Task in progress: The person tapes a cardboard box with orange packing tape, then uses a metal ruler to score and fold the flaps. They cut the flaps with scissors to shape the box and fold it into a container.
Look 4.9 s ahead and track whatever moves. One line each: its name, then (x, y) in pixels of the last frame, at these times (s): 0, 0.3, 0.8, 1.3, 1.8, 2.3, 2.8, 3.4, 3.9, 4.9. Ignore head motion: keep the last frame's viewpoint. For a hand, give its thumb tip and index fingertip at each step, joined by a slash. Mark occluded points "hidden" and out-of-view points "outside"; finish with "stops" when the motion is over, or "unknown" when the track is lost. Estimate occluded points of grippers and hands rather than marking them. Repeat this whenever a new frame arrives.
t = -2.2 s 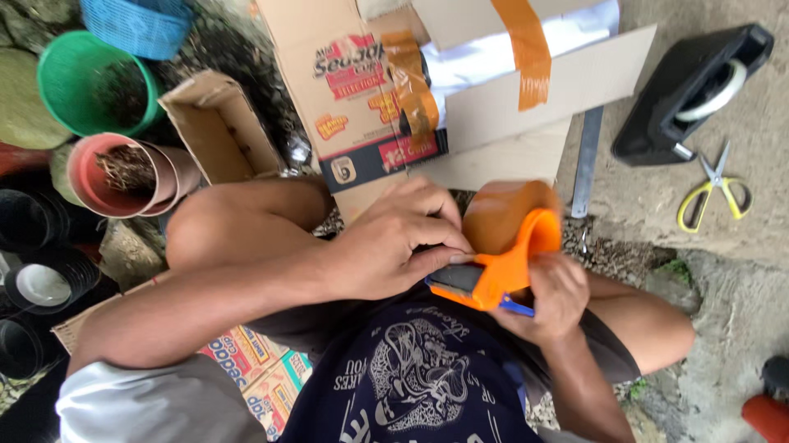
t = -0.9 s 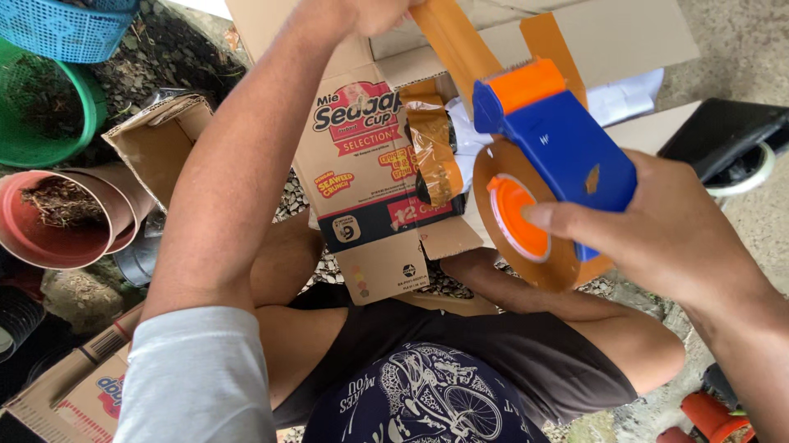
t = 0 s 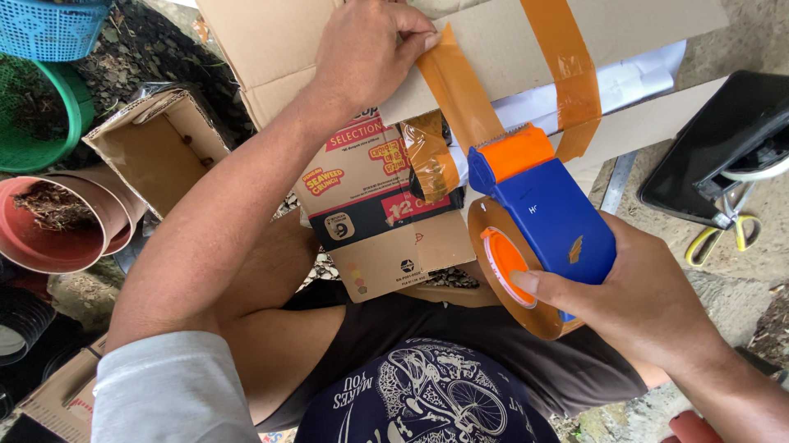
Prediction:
blue and orange packing tape dispenser: (538, 224) (533, 217) (530, 216) (526, 220) (530, 220) (542, 209) (553, 205) (544, 231) (514, 228) (493, 237)
left hand: (433, 35)/(430, 38) (429, 37)/(427, 36) (427, 38)/(428, 24) (419, 55)/(439, 38) (424, 130)/(456, 50) (443, 134)/(473, 65) (414, 158)/(426, 120) (439, 214)/(445, 186) (456, 183)/(455, 166) (439, 166)/(449, 136)
right hand: (524, 280)/(547, 251) (520, 269)/(542, 242) (514, 264)/(543, 245) (516, 268)/(541, 245) (523, 268)/(550, 249) (539, 258)/(574, 240) (547, 252)/(577, 235) (529, 260)/(541, 229) (503, 267)/(519, 248) (473, 277)/(501, 245)

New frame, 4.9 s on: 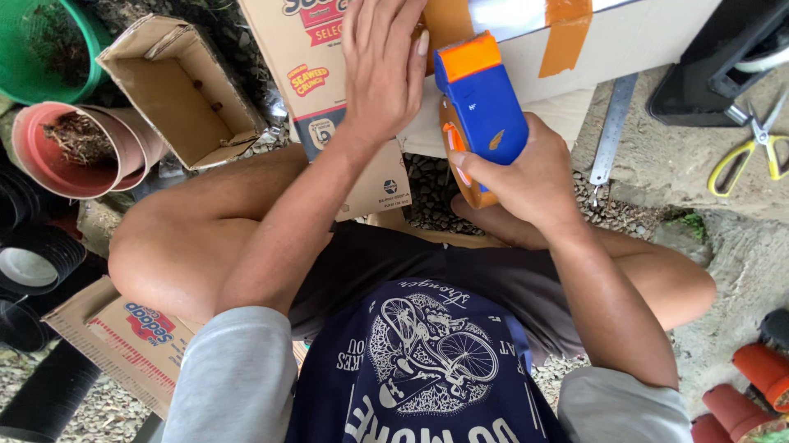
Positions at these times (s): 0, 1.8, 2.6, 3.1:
blue and orange packing tape dispenser: (478, 116) (501, 53) (502, 48) (505, 47)
cardboard box with orange tape: (555, 27) hidden outside outside
right hand: (458, 156)/(490, 131) (487, 98)/(514, 68) (488, 94)/(514, 65) (493, 90)/(514, 65)

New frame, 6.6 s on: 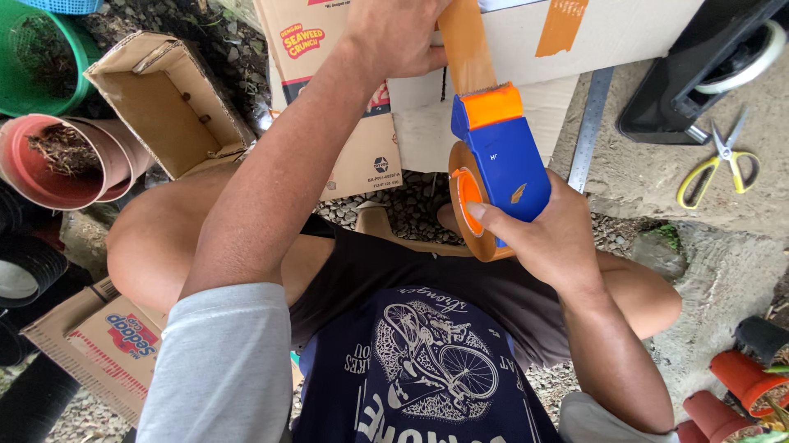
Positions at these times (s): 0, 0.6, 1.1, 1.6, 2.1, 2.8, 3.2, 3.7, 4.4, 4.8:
blue and orange packing tape dispenser: (498, 169) (480, 176) (476, 174) (468, 166) (495, 185) (471, 172) (468, 158) (461, 147) (461, 166) (458, 165)
right hand: (476, 208)/(499, 187) (459, 206)/(480, 197) (456, 204)/(475, 200) (446, 189)/(501, 127) (471, 209)/(528, 139) (447, 192)/(498, 130) (445, 175)/(488, 118) (438, 154)/(481, 103) (443, 181)/(479, 127) (441, 175)/(477, 125)

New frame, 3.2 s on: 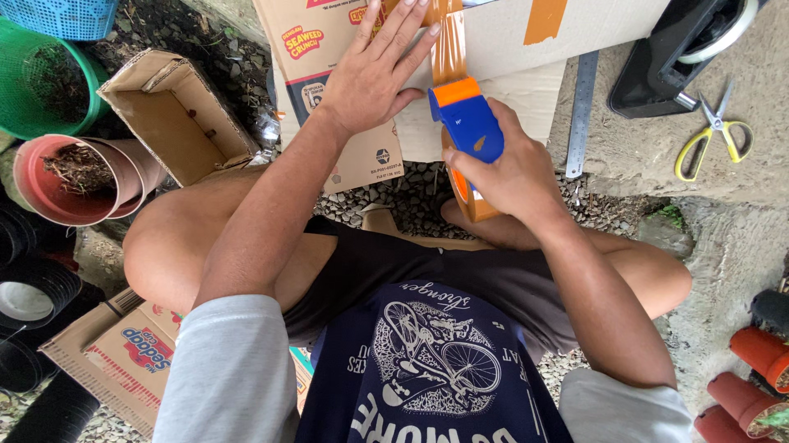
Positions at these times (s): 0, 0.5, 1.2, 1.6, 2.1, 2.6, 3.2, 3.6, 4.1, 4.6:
blue and orange packing tape dispenser: (469, 138) (460, 129) (462, 146) (459, 146) (464, 168) (462, 165) stops
left hand: (426, 97)/(438, 21) (417, 102)/(469, 42) (413, 103)/(460, 52) (414, 100)/(456, 71) (414, 102)/(457, 77) (412, 109)/(451, 90) (416, 115)/(459, 78) (430, 92)/(468, 38) (421, 117)/(453, 74) (420, 132)/(450, 92)
right hand: (448, 154)/(485, 99) (440, 135)/(476, 86) (446, 161)/(476, 109) (443, 156)/(474, 108) (449, 181)/(481, 129) (445, 179)/(478, 128) (445, 177)/(477, 127) (445, 179)/(475, 130) (443, 178)/(473, 129) (440, 174)/(471, 128)

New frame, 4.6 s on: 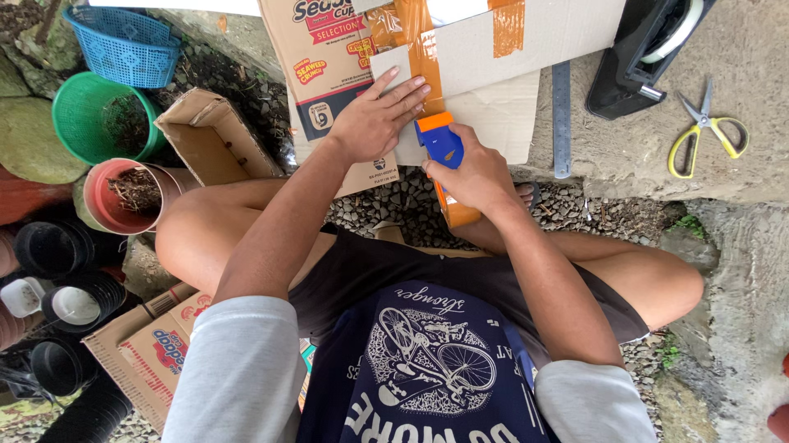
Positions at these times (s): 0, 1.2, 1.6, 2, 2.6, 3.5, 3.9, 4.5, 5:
blue and orange packing tape dispenser: (444, 158) (443, 167) (441, 174) (441, 172) (441, 175) (446, 165) (446, 164) (446, 162) (446, 169)
yellow-handled scissors: (704, 123) (704, 123) (704, 123) (704, 123) (704, 123) (785, 138) (492, 76) (421, 69) (467, 63)
metal ruler: (561, 117) (561, 117) (561, 117) (568, 117) (566, 133) stops
left hand: (408, 130)/(432, 94) (437, 154)/(445, 161) (431, 157)/(442, 166) (430, 154)/(441, 162) (431, 157)/(441, 164) (433, 148)/(440, 151) (433, 144)/(435, 145) (434, 144)/(432, 144) (435, 155)/(430, 145)
right hand: (427, 165)/(456, 126) (427, 184)/(464, 153) (544, 153)/(570, 146) (560, 165)/(586, 168) (654, 173)/(659, 180) (766, 190)/(774, 183) (570, 96)/(566, 83) (484, 68)/(464, 60) (531, 66)/(535, 59)

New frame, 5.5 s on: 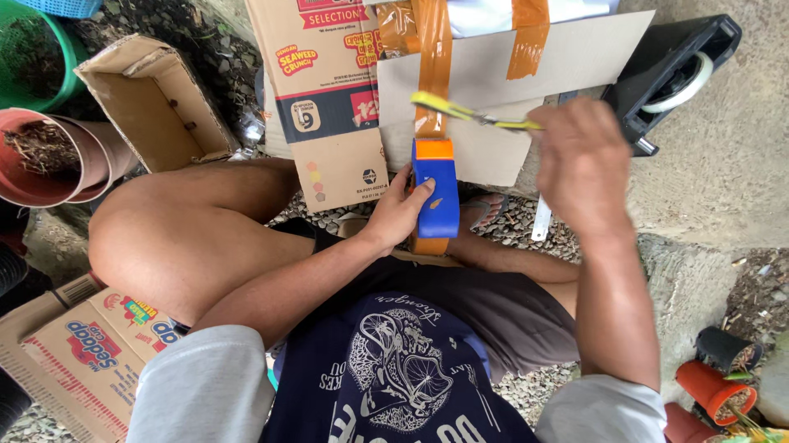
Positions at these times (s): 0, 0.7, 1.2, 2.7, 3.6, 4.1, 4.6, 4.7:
blue and orange packing tape dispenser: (435, 193) (435, 198) (433, 200) (430, 208) (449, 242) (472, 253) (519, 264) (522, 259)
yellow-handled scissors: (483, 118) (481, 119) (455, 130) (505, 126) (752, 167) (686, 190) stops
left hand: (431, 180)/(417, 160) (432, 190)/(417, 163) (431, 193)/(416, 164) (426, 199)/(416, 170) (447, 241)/(434, 201) (471, 280)/(459, 208) (512, 295)/(497, 220) (521, 294)/(500, 220)
right hand: (536, 128)/(536, 124) (532, 132)/(535, 126) (502, 137)/(500, 127) (560, 135)/(561, 135) (718, 207)/(716, 203) (667, 217)/(680, 213) (660, 276)/(715, 261) (598, 293)/(641, 263)

